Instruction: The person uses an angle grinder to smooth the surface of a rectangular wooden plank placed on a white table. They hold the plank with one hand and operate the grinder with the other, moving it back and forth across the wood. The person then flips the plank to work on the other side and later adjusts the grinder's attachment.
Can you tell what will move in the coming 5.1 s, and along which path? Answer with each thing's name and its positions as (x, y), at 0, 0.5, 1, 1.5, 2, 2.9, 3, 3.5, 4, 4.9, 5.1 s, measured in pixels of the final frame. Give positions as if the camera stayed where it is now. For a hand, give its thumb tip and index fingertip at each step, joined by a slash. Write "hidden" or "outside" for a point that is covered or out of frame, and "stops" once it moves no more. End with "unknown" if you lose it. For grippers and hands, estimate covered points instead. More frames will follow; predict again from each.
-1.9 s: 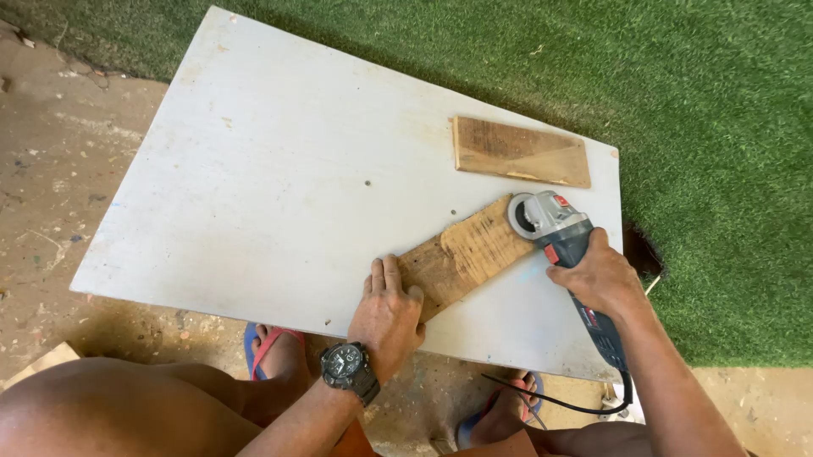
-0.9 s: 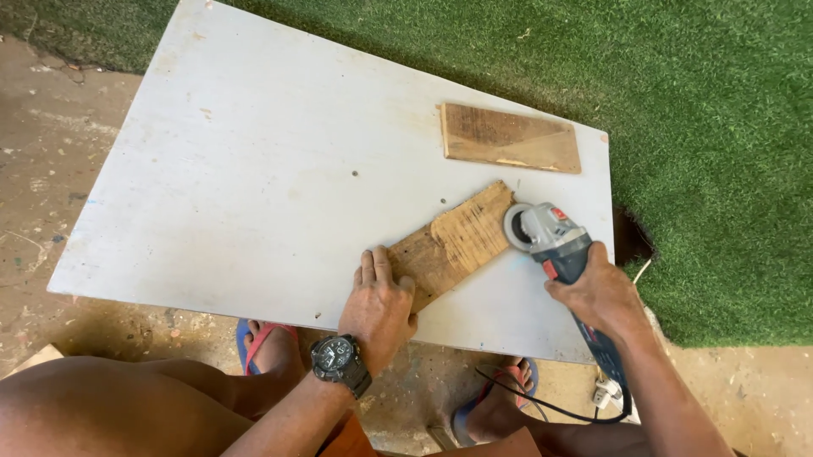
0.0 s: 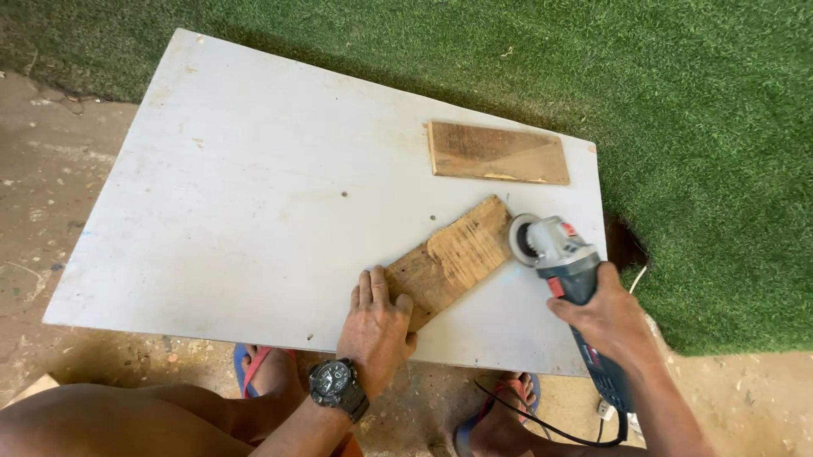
blue and silver angle grinder: (578, 292) (560, 285) (567, 277) (549, 272) (552, 267) (537, 266) (552, 254) (524, 251) (519, 256) (554, 238) (543, 248)
right hand: (551, 305)/(584, 284) (537, 298)/(572, 277) (543, 287)/(580, 269) (523, 288)/(556, 261) (527, 280)/(563, 257) (509, 285)/(544, 265) (526, 265)/(564, 244) (501, 272)/(529, 235) (494, 274)/(529, 246) (525, 245)/(564, 225) (518, 258)/(551, 235)

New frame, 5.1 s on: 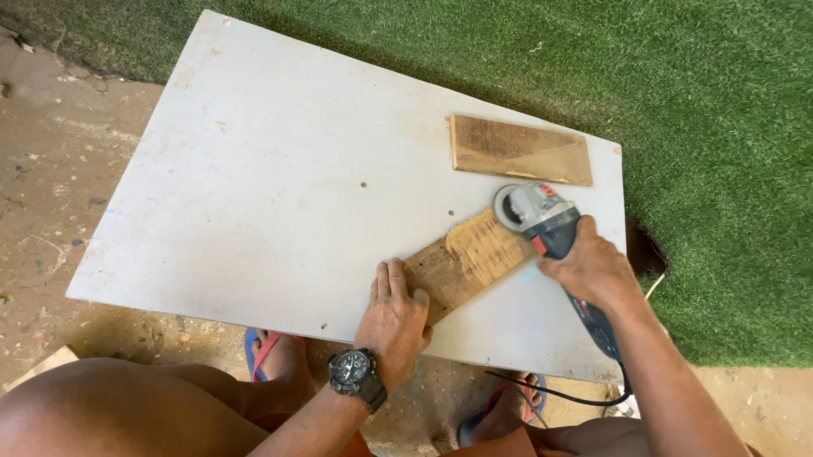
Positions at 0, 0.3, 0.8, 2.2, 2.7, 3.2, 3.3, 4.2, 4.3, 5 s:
blue and silver angle grinder: (564, 251) (537, 299) (574, 317) (591, 297) (582, 281) (560, 269) (565, 260) (548, 258) (523, 267) (535, 256)
right hand: (538, 260)/(573, 238) (512, 318)/(544, 282) (546, 328)/(585, 307) (564, 306)/(602, 289) (554, 292)/(593, 275) (534, 281)/(572, 259) (539, 271)/(576, 250) (524, 276)/(556, 251) (501, 289)/(529, 262) (514, 276)/(543, 242)

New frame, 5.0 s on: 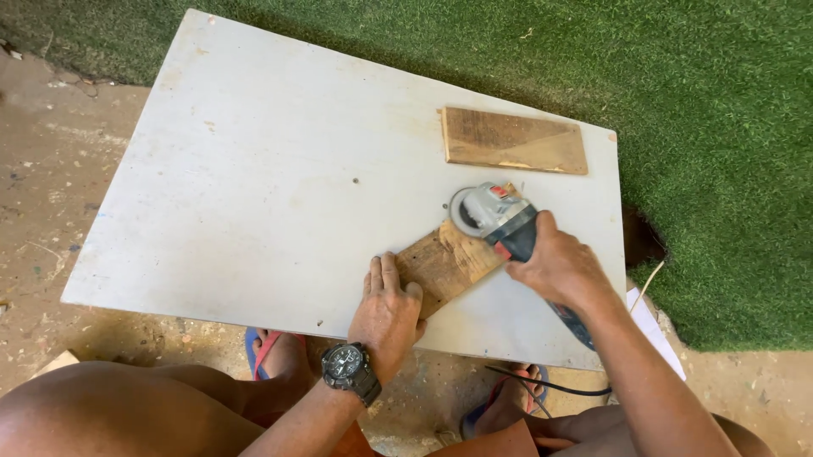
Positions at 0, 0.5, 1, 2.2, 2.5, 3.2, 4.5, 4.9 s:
blue and silver angle grinder: (526, 248) (595, 250) (687, 320) (712, 355) (667, 339) (566, 307) (575, 316) (590, 312)
sanded wooden plank: (460, 248) (454, 260) (459, 286) (485, 253) (469, 262) (477, 264) stops
left hand: (420, 321)/(405, 296) (408, 330)/(400, 305) (437, 409)/(416, 360) (458, 305)/(426, 258) (450, 353)/(426, 267) (447, 351)/(432, 294) (445, 350)/(431, 302) (446, 348)/(433, 301)
right hand: (505, 269)/(534, 233) (564, 256)/(603, 238) (681, 300)/(676, 290) (721, 338)/(692, 321) (643, 330)/(653, 301) (537, 319)/(578, 298) (542, 318)/(587, 307) (561, 321)/(597, 295)

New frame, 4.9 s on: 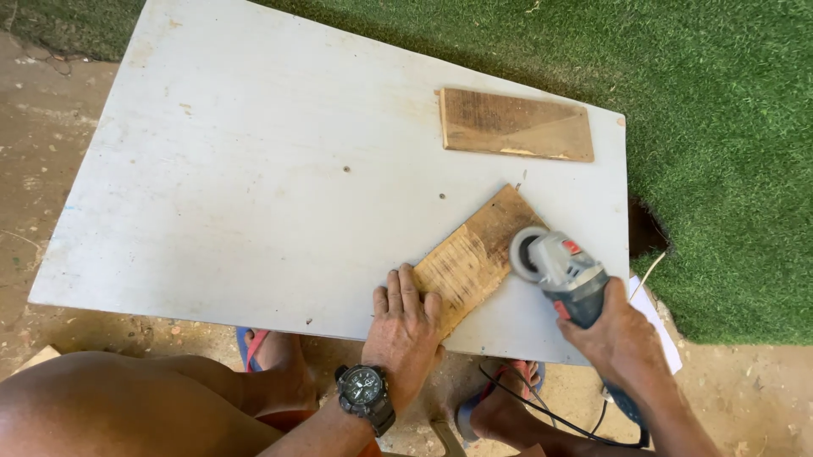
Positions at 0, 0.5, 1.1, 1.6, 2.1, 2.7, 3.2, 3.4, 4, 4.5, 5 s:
blue and silver angle grinder: (588, 314) (611, 283) (593, 269) (577, 282) (597, 284) (595, 258) (597, 265) (600, 273) (618, 272) (598, 277) (592, 293)
right hand: (558, 322)/(597, 296) (582, 291)/(623, 272) (564, 278)/(607, 260) (548, 294)/(585, 265) (566, 296)/(604, 267) (565, 270)/(604, 246) (566, 275)/(608, 247) (570, 283)/(611, 263) (584, 276)/(625, 264) (568, 286)/(606, 265) (561, 302)/(601, 283)

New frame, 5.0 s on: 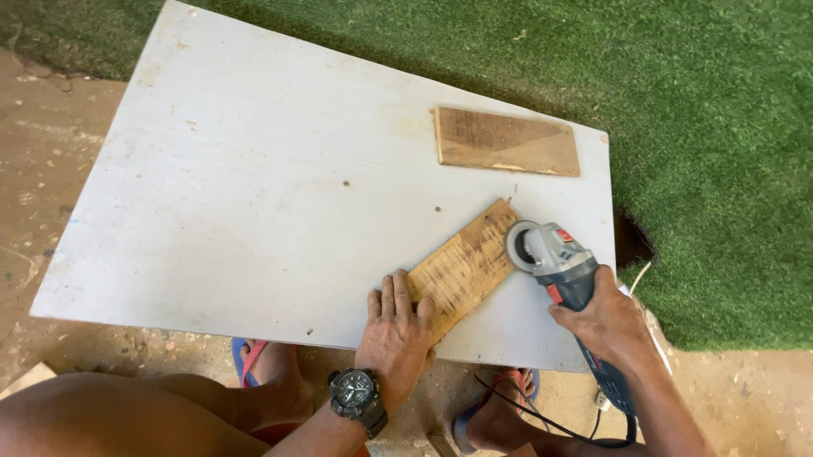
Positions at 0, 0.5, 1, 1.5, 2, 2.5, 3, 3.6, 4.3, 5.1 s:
blue and silver angle grinder: (579, 300) (576, 304) (574, 277) (563, 275) (560, 261) (564, 259) (570, 254) (566, 256) (575, 276) (579, 271)
right hand: (551, 309)/(587, 290) (548, 319)/(582, 285) (548, 288)/(583, 265) (534, 288)/(570, 261) (534, 274)/(572, 250) (535, 273)/(571, 248) (541, 264)/(579, 243) (537, 270)/(572, 241) (547, 287)/(582, 265) (550, 280)/(589, 258)

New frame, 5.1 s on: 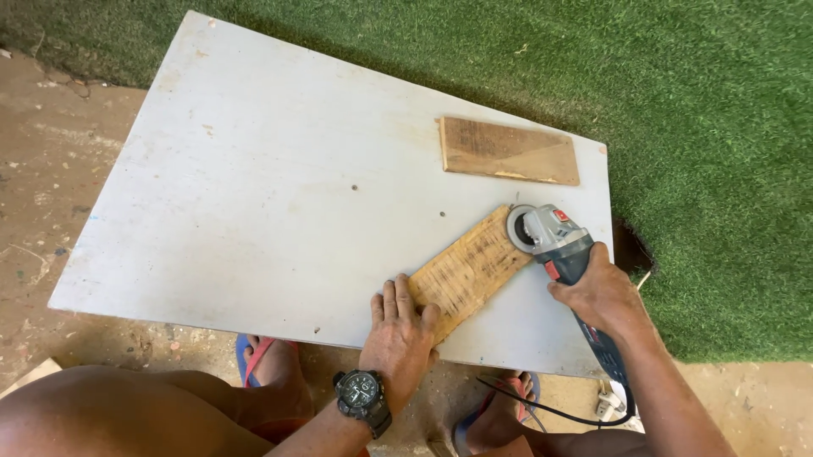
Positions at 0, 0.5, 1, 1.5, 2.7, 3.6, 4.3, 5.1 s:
blue and silver angle grinder: (577, 277) (563, 277) (563, 295) (593, 282) (537, 336) (562, 331) (583, 317) (604, 306)
right hand: (549, 285)/(587, 265) (536, 291)/(568, 264) (537, 309)/(567, 274) (563, 288)/(600, 275) (512, 352)/(544, 315) (535, 341)/(567, 313) (555, 329)/(589, 297) (576, 313)/(611, 300)

